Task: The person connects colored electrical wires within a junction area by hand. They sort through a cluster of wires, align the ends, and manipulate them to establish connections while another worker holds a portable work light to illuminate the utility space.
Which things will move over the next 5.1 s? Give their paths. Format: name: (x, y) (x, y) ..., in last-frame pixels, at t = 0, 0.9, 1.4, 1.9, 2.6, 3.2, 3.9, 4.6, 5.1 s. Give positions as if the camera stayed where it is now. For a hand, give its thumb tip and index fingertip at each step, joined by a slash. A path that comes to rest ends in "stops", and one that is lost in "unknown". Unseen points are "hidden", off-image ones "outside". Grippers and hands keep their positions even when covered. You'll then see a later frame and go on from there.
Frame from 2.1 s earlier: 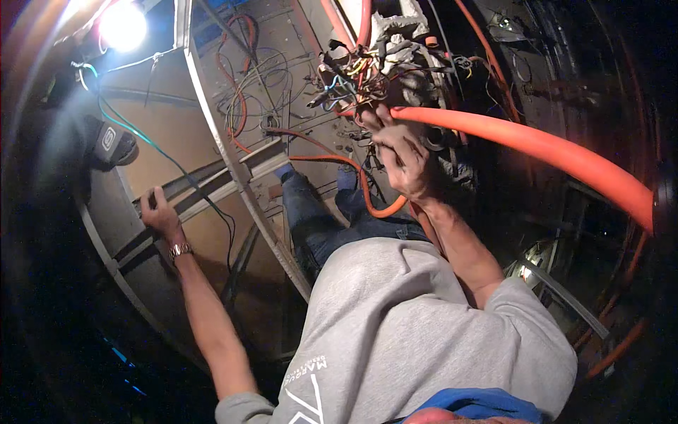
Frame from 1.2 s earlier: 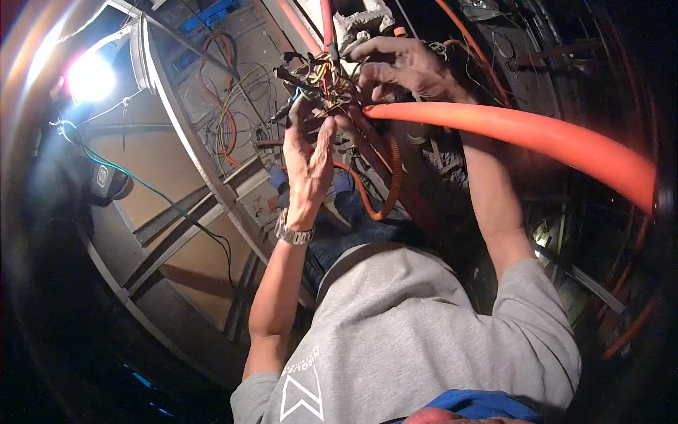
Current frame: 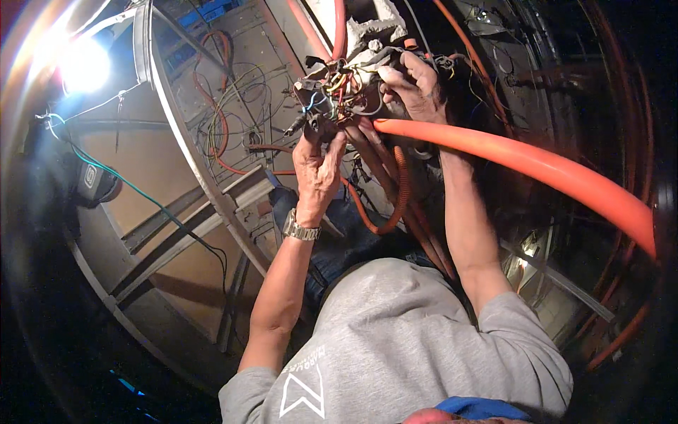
cluster of colored electrical wires: (335, 93) (325, 93) (321, 93) (332, 97) (328, 95) stops
left hand: (342, 134)/(337, 122) (320, 119)/(318, 116) (322, 118)/(319, 109) (328, 118)/(323, 113) (328, 121)/(323, 113) (322, 122)/(320, 114) (328, 120)/(320, 117) (333, 123)/(322, 112) (331, 123)/(321, 120)
right hand: (379, 72)/(380, 71) (406, 153)/(407, 149) (334, 91)/(351, 48) (360, 143)/(357, 126) (368, 105)/(357, 91) (374, 110)/(356, 136) (353, 141)/(350, 129) (350, 116)/(352, 107) (366, 129)/(366, 114)

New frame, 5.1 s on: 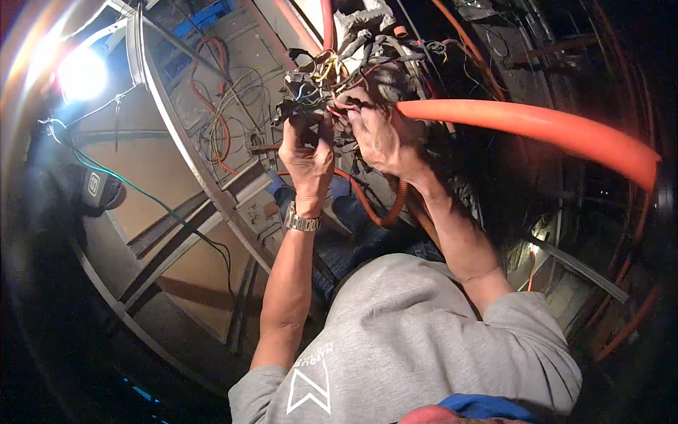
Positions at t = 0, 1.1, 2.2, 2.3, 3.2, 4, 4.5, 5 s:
left hand: (327, 116)/(317, 113) (323, 118)/(312, 114) (322, 116)/(311, 115) (323, 116)/(311, 115) (312, 107)/(302, 106) (324, 118)/(314, 120) (339, 120)/(333, 126) (336, 119)/(345, 132)
right hand: (364, 119)/(362, 104) (347, 130)/(348, 111) (379, 162)/(371, 151) (379, 162)/(371, 151) (384, 166)/(373, 156) (379, 170)/(375, 155) (383, 172)/(369, 150) (376, 166)/(371, 156)

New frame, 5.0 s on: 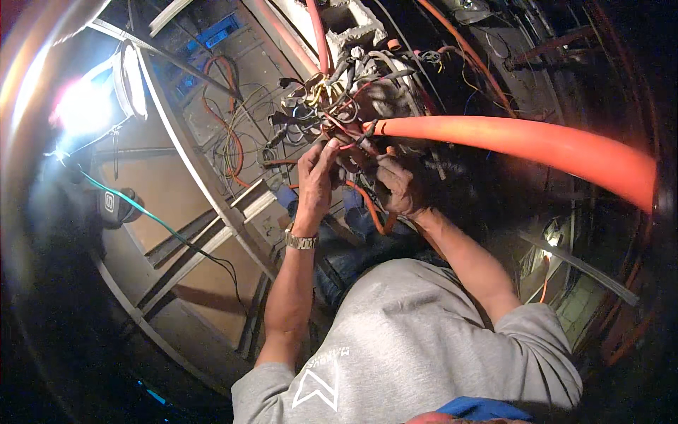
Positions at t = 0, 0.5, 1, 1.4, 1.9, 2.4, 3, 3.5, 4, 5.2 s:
left hand: (332, 138)/(343, 150) (321, 140)/(333, 133) (334, 142)/(333, 127) (338, 145)/(334, 129) (338, 146)/(336, 128) (339, 141)/(335, 130) (356, 149)/(342, 135) (343, 143)/(337, 129) (359, 147)/(353, 131) (354, 158)/(349, 138)

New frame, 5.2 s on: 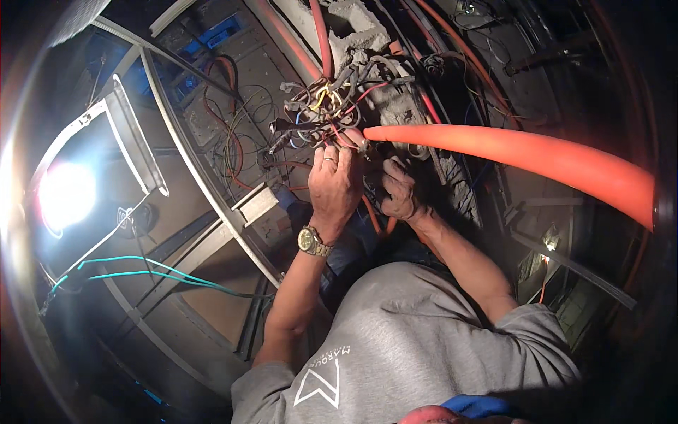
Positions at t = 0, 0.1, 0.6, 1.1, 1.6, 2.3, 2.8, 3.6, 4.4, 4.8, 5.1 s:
left hand: (353, 162)/(348, 143) (353, 161)/(346, 142) (346, 160)/(331, 138) (326, 157)/(318, 141) (316, 143)/(316, 146) (304, 137)/(304, 141) (299, 126)/(288, 142) (301, 98)/(283, 114) (290, 121)/(281, 130) (291, 105)/(284, 111) (290, 115)/(285, 126)

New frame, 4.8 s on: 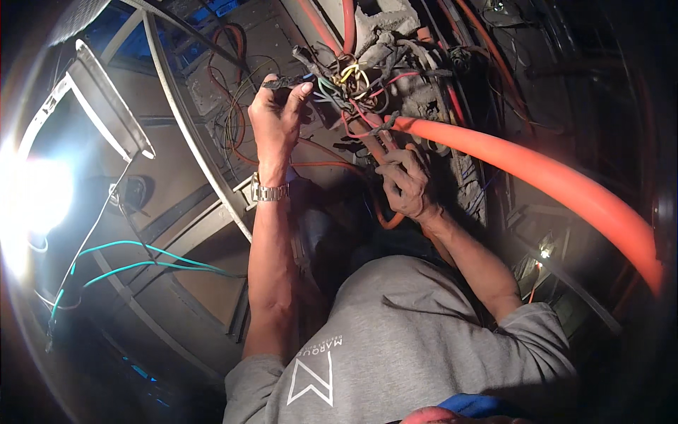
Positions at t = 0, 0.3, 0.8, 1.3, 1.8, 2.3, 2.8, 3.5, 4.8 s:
left hand: (309, 81)/(300, 87) (307, 92)/(299, 103) (315, 148)/(296, 138) (316, 145)/(297, 129) (315, 142)/(296, 126) (302, 132)/(294, 123) (314, 138)/(300, 123) (288, 128)/(280, 124) (278, 125)/(262, 123)

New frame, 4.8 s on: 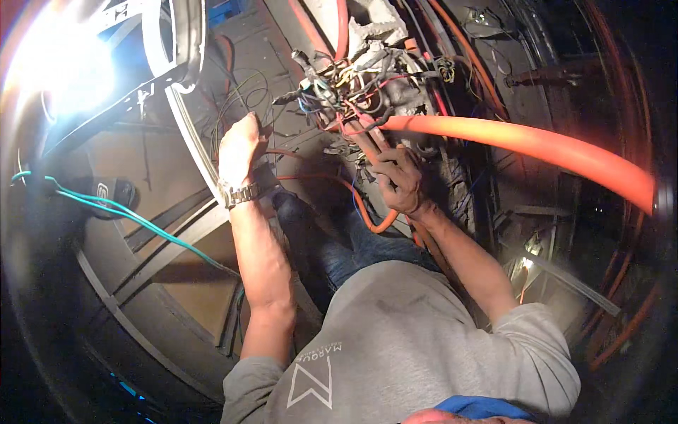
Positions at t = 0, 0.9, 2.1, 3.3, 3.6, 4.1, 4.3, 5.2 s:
left hand: (269, 127)/(253, 125) (333, 93)/(319, 87) (329, 85)/(313, 86) (335, 92)/(302, 99) (324, 118)/(306, 117) (341, 89)/(333, 69) (352, 89)/(342, 62) (338, 113)/(336, 94)
right hand: (386, 170)/(376, 166) (381, 171)/(375, 167) (382, 172)/(376, 167) (383, 170)/(376, 167) (384, 173)/(377, 167) (378, 181)/(368, 158) (380, 179)/(373, 161) (465, 115)/(459, 100)

